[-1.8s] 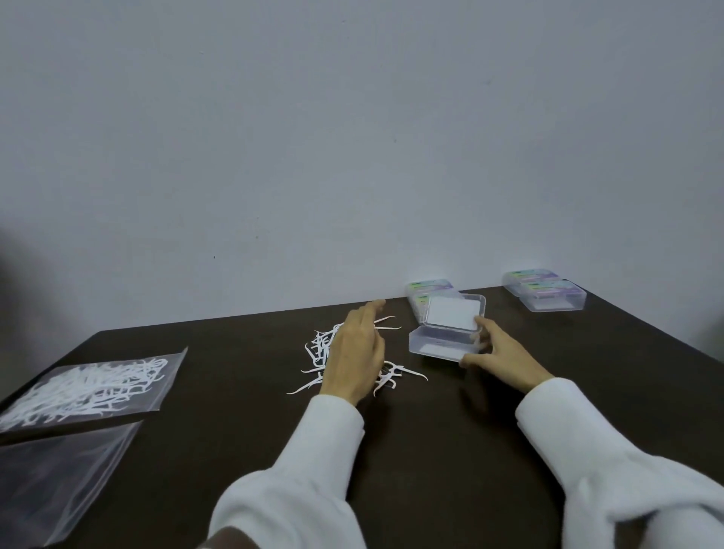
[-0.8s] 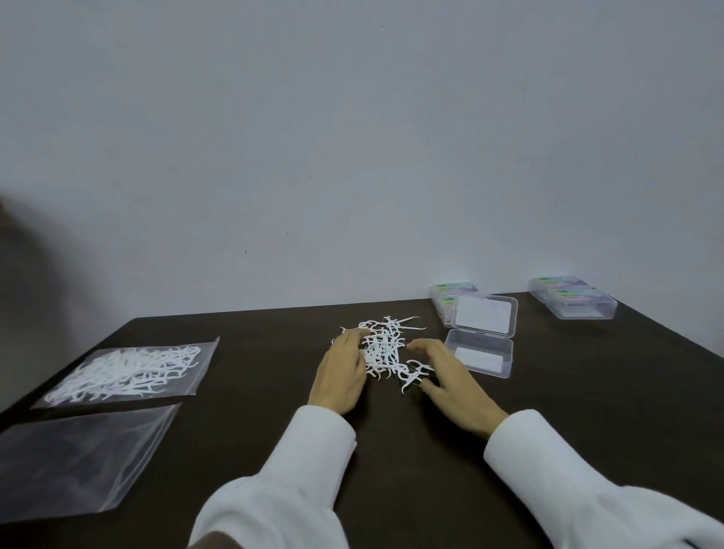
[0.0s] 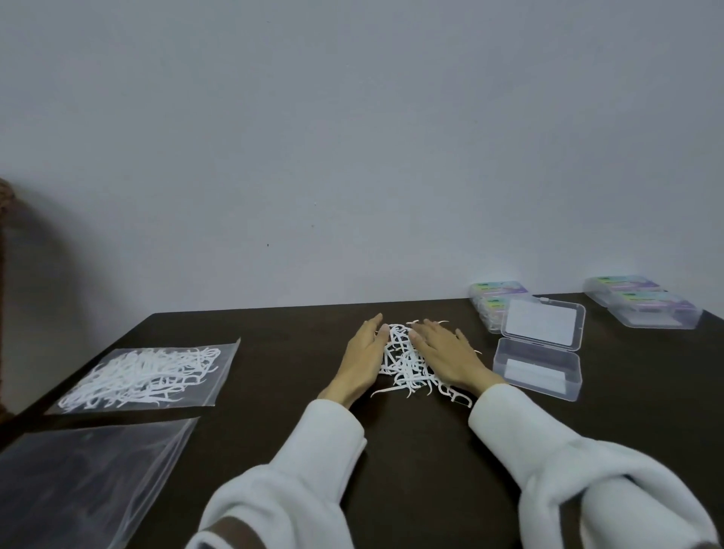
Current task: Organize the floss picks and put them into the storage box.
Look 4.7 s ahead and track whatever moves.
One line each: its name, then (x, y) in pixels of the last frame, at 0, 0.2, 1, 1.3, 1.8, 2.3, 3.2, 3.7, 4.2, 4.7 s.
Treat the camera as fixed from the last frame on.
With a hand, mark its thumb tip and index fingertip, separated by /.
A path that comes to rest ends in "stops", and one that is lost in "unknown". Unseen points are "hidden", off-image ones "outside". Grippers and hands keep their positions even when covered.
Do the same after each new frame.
pile of white floss picks: (405, 362) (411, 369) (421, 408) (413, 407) (415, 403) (429, 404) (460, 400) stops
left hand: (387, 324)/(382, 310) (394, 340)/(394, 323) (360, 361)/(381, 346) (364, 391)/(412, 366) (393, 380)/(399, 363) (394, 374)/(391, 361) (472, 323)/(469, 318) (496, 311)/(493, 306) (491, 311)/(489, 303) (509, 326)/(504, 319)
right hand: (411, 330)/(412, 319) (410, 344)/(399, 335) (430, 359)/(428, 354) (419, 392)/(417, 360) (423, 391)/(421, 368) (451, 378)/(444, 366) (557, 308)/(556, 292) (548, 344)/(538, 331) (544, 334)/(535, 327) (531, 342)/(533, 303)

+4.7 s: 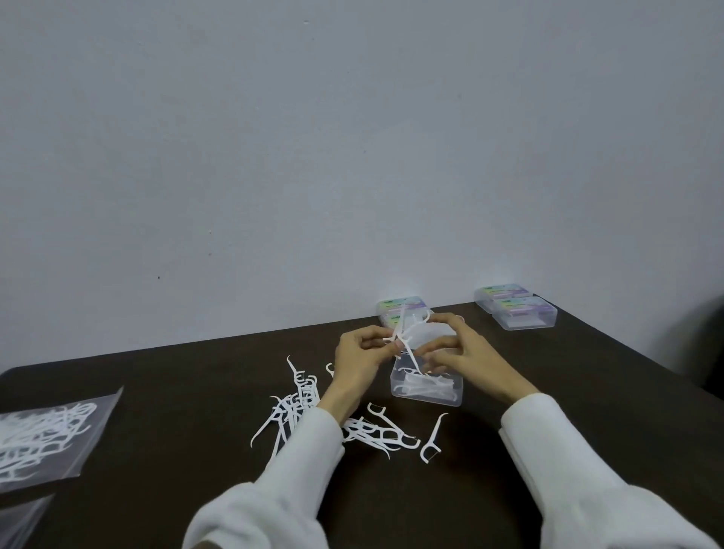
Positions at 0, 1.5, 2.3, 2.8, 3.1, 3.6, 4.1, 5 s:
pile of white floss picks: (322, 417) (322, 417) (322, 417) (322, 417) (300, 451) (310, 441) (283, 436) (326, 442)
bunch of white floss picks: (409, 342) (417, 391) (417, 391) (417, 391) (417, 391) (417, 391) (417, 391) hidden
left hand: (403, 342)/(399, 335) (405, 357)/(419, 351) (380, 361)/(391, 351) (321, 415)/(319, 381) (303, 464)/(299, 394) (307, 415)/(304, 382) (241, 410)/(266, 392) (315, 413)/(321, 398)
right hand: (421, 355)/(420, 319) (441, 340)/(436, 333) (424, 363)/(412, 365) (436, 426)/(409, 426) (411, 428)/(409, 427) (347, 401)/(355, 406) (321, 413)/(333, 403) (359, 401)/(358, 394)

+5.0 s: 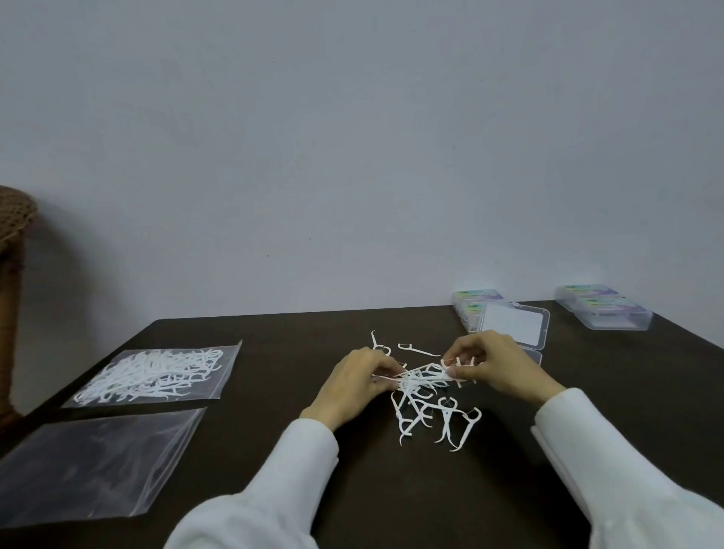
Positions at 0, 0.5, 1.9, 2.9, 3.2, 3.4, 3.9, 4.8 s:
bunch of white floss picks: hidden (488, 339) (547, 310) (549, 308) (550, 312) (553, 311) (553, 313) (518, 348)
left hand: (400, 378)/(404, 366) (407, 344)/(413, 336) (482, 326)/(480, 320) (512, 335)/(506, 330) (486, 318)/(480, 317) (481, 325)/(482, 321) (486, 353)/(496, 332) (493, 356)/(493, 346)
right hand: (441, 372)/(441, 365) (493, 336)/(492, 327) (555, 305)/(558, 299) (540, 303)/(540, 297) (540, 305)/(539, 300) (546, 304)/(547, 299) (544, 306)/(545, 300) (505, 349)/(505, 344)

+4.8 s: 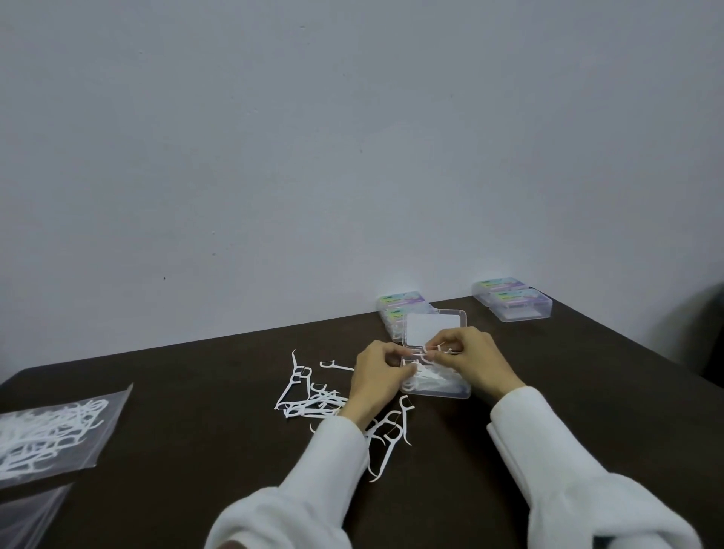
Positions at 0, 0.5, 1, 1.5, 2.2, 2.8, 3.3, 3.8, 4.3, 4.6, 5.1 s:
bunch of white floss picks: (432, 357) (435, 368) (429, 373) (417, 372) (423, 375) (425, 382) (425, 382) (425, 382) (425, 382) (425, 382) hidden
left hand: (415, 363)/(415, 353) (403, 364)/(417, 353) (418, 375)/(408, 352) (396, 362)/(404, 349) (400, 356)/(408, 348) (400, 357)/(408, 349) (397, 351)/(411, 350) (392, 343)/(414, 355) (388, 340)/(411, 354) (382, 342)/(398, 342) (308, 376)/(313, 371)
right hand: (424, 355)/(424, 350) (439, 344)/(427, 335) (428, 366)/(421, 356) (423, 363)/(425, 359) (425, 362)/(424, 349) (429, 376)/(411, 369) (422, 373)/(417, 367) (411, 352)/(411, 352) (434, 361)/(436, 362) (418, 363)/(415, 363) (392, 426)/(376, 412)

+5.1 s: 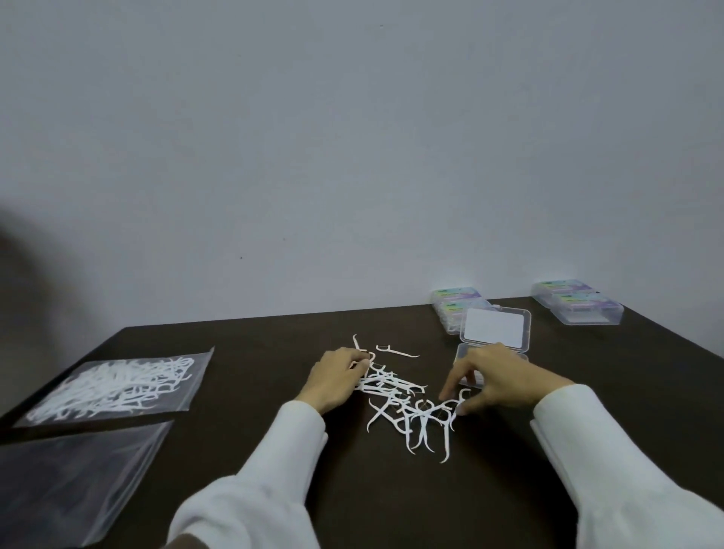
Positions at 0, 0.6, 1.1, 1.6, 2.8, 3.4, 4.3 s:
pile of white floss picks: (402, 398) (379, 408) (380, 408) (382, 404) (402, 394) stops
bunch of white floss picks: hidden hidden hidden hidden (417, 356) (508, 346) (511, 346)
left hand: (366, 356)/(369, 353) (387, 434)/(383, 372) (378, 416)/(369, 370) (364, 403)/(369, 393) (382, 335)/(382, 329) (470, 334)/(470, 331) (494, 349)/(492, 338)
right hand: (447, 410)/(431, 395) (407, 400)/(385, 363) (409, 392)/(399, 383) (401, 394)/(382, 378) (442, 362)/(436, 350) (531, 350)/(523, 340) (519, 344)/(512, 336)

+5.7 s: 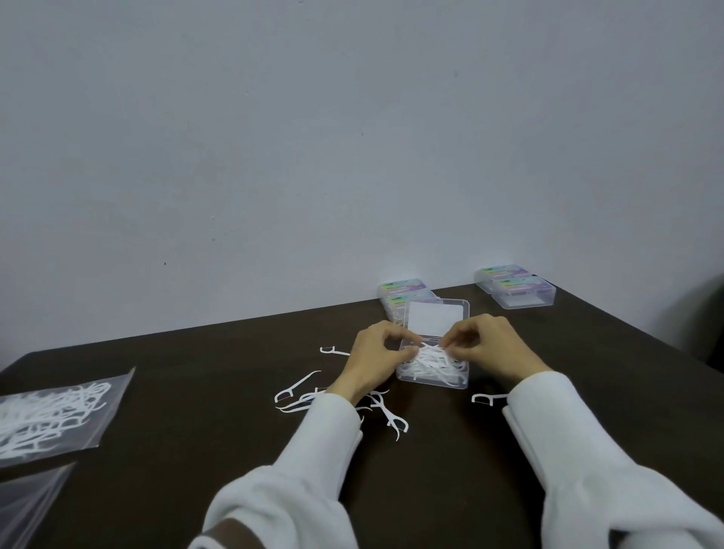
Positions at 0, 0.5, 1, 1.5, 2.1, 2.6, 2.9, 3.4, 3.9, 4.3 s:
pile of white floss picks: (322, 402) (322, 402) (322, 402) (322, 402) (318, 417) (324, 416) (314, 405) (303, 403) (292, 399) (283, 404)
single white floss pick: (490, 397) (490, 397) (490, 397) (456, 411) hidden hidden hidden hidden hidden hidden
left hand: (417, 346)/(422, 338) (421, 350)/(424, 345) (386, 339)/(398, 332) (316, 369)/(321, 364) (322, 414)/(317, 371) (317, 417)/(316, 392) (296, 400)/(299, 395) (290, 391)/(292, 386) (275, 392)/(274, 390) (278, 391)/(282, 390)
right hand: (449, 354)/(439, 350) (445, 351)/(433, 354) (474, 358)/(476, 362) (443, 403)/(445, 404) (345, 411)/(354, 379) (378, 390)/(380, 385) (362, 374)/(368, 369) (351, 377)/(353, 371) (342, 366)/(350, 367) (317, 385)/(321, 388)

